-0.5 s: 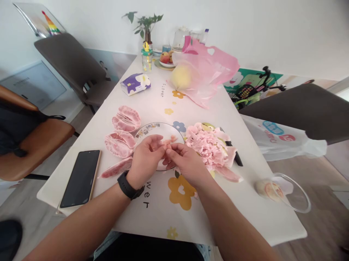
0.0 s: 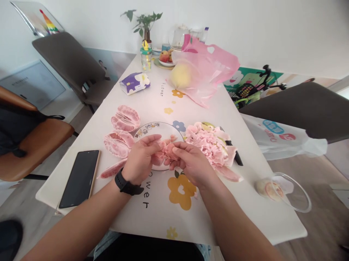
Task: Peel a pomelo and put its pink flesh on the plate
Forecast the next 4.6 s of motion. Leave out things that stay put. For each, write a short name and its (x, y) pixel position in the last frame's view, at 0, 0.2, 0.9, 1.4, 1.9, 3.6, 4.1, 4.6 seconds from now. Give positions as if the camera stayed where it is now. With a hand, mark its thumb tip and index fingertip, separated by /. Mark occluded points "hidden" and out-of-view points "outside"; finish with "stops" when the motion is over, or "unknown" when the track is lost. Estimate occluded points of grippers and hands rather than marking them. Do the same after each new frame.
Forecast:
pink pomelo segment: (166, 152) (165, 151) (165, 147) (169, 147) (172, 145) (169, 152) (166, 149) (169, 147)
left hand: (166, 143)/(160, 136) (163, 143)/(159, 135) (158, 141)/(157, 137) (173, 146)/(172, 144) (173, 145)/(170, 146) (168, 141)/(172, 137) unknown
right hand: (171, 147)/(168, 150) (171, 147)/(168, 148) (176, 140)/(174, 141) (170, 143)/(169, 144) (175, 143)/(174, 142) (170, 143)/(170, 147) (178, 140)/(173, 138) (177, 136)/(172, 146)

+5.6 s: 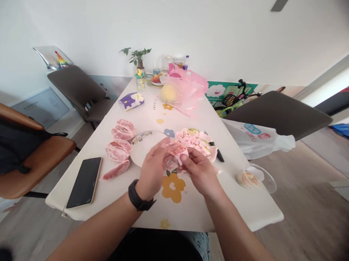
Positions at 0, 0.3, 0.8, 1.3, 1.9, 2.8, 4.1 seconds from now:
pink pomelo segment: (176, 154) (205, 163) (197, 162) (183, 163) (180, 163) (179, 169) (176, 172)
left hand: (167, 144)/(170, 138) (192, 157)/(193, 154) (202, 162)/(199, 162) (181, 154)/(183, 171) (179, 156)/(181, 158) (173, 158)/(177, 165) (172, 151)/(170, 160)
right hand: (181, 155)/(179, 154) (212, 164)/(209, 160) (208, 160)/(202, 153) (190, 161)/(191, 153) (183, 168)/(181, 175) (184, 162)/(184, 169) (179, 168)/(178, 182)

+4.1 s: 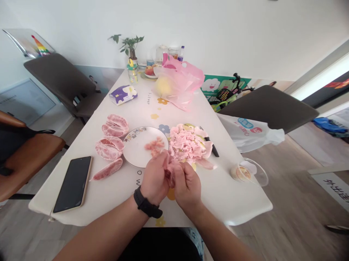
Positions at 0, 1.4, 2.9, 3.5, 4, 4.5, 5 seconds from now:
pink pomelo segment: (171, 170) (168, 156) (170, 158) (168, 156) (171, 158) stops
left hand: (168, 148)/(166, 158) (171, 160)/(171, 163) (169, 165)/(169, 169) (167, 163)/(169, 166) (170, 164)/(175, 166) (171, 165)/(171, 170) (170, 164)/(179, 160)
right hand: (174, 166)/(173, 180) (172, 155)/(170, 157) (176, 158)/(177, 163) (174, 156)/(174, 159) (177, 157)/(176, 160) stops

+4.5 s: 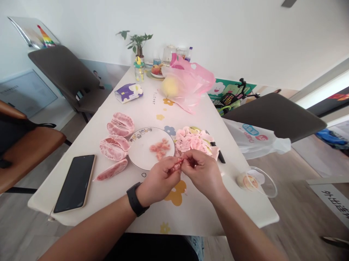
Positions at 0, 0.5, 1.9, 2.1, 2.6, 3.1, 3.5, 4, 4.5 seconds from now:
left hand: (179, 170)/(179, 175) (178, 169)/(187, 165) (177, 162)/(182, 159) (175, 159)/(177, 164) (182, 164)/(180, 160) (181, 167)/(181, 161) (184, 171)/(186, 166) (188, 174)/(186, 170) (188, 169)/(183, 165)
right hand: (186, 162)/(183, 163) (185, 161)/(183, 163) (184, 155)/(187, 163) (179, 160)/(182, 168) (182, 158)/(179, 162) (186, 159)/(185, 163) (182, 164)/(176, 169) (187, 165)/(187, 171) (191, 160)/(191, 163)

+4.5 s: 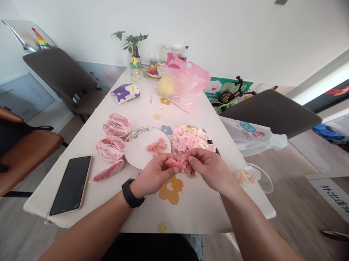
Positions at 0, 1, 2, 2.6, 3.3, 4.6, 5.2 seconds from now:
left hand: (182, 168)/(179, 163) (177, 164)/(175, 160) (174, 162)/(174, 157) (176, 162)/(174, 157) (172, 163)/(172, 158) (168, 168)/(174, 164) (173, 168)/(176, 164)
right hand: (186, 158)/(186, 162) (175, 134)/(170, 134) (179, 159)/(179, 166) (178, 157)/(180, 159) (178, 159)/(176, 164) (179, 161)/(177, 166) (182, 164)/(178, 162)

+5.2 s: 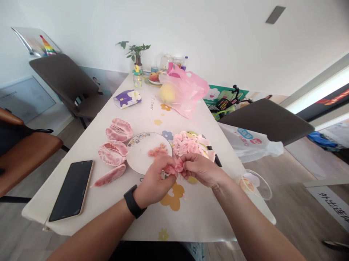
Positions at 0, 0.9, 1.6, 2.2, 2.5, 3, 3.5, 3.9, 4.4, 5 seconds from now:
pink pomelo segment: (174, 167) (172, 160) (172, 164) (171, 162) (170, 161) (169, 160) (162, 154) (168, 160) stops
left hand: (174, 173)/(178, 170) (175, 164)/(171, 159) (171, 168)/(175, 165) (172, 167)/(173, 163) (174, 166)/(172, 161) (173, 165)/(170, 159) (166, 160)/(162, 154) (167, 166)/(168, 163) (166, 167)/(165, 160) (164, 169)/(166, 160)
right hand: (183, 169)/(179, 168) (180, 160)/(180, 160) (177, 167)/(177, 173) (186, 166)/(188, 168) (189, 159)/(188, 163) (171, 145)/(169, 146) (166, 152)/(166, 156) (171, 155)/(175, 161) (175, 159)/(175, 161) (174, 157)/(176, 160)

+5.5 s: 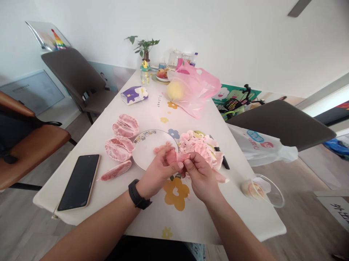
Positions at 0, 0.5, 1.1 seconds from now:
left hand: (182, 162)/(176, 149) (185, 168)/(179, 154) (179, 155)/(177, 155)
right hand: (184, 157)/(185, 166) (187, 159)/(187, 166) (177, 164)/(179, 171)

